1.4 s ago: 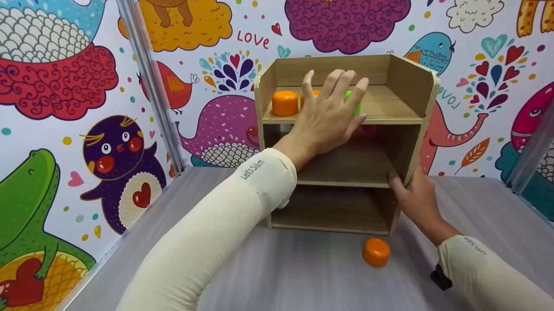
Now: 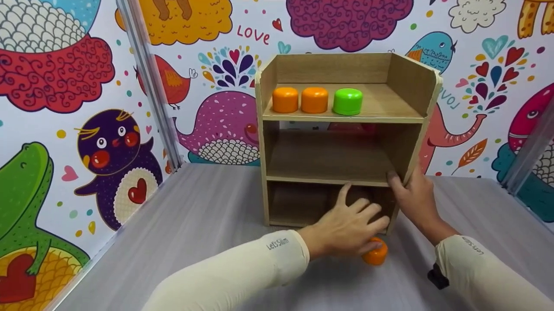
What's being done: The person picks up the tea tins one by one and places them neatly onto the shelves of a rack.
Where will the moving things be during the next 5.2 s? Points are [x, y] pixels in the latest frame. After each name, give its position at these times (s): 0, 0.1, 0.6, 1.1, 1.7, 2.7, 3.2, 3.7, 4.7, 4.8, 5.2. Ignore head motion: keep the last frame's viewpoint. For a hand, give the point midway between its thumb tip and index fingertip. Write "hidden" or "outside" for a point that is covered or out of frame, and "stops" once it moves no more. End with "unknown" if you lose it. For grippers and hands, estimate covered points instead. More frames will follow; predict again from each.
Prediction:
orange tea tin: [375, 251] [375, 251] [375, 251] [375, 251] [377, 249] [386, 209] [394, 175] [398, 138] [392, 92] [393, 91] [390, 96]
left hand: [382, 237] [382, 241] [389, 262] [384, 263] [384, 260] [394, 220] [402, 186] [408, 147] [403, 99] stops

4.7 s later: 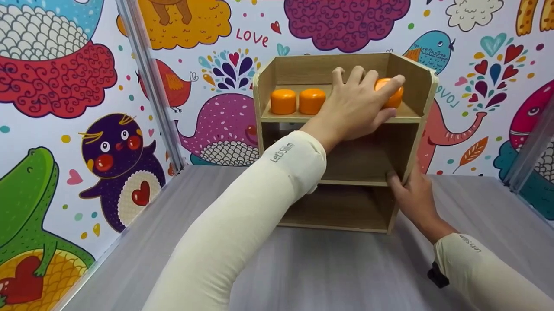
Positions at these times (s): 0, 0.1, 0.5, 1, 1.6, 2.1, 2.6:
left hand: [400, 99] [401, 99] [398, 100] [397, 99] [393, 101] [394, 100] [389, 142]

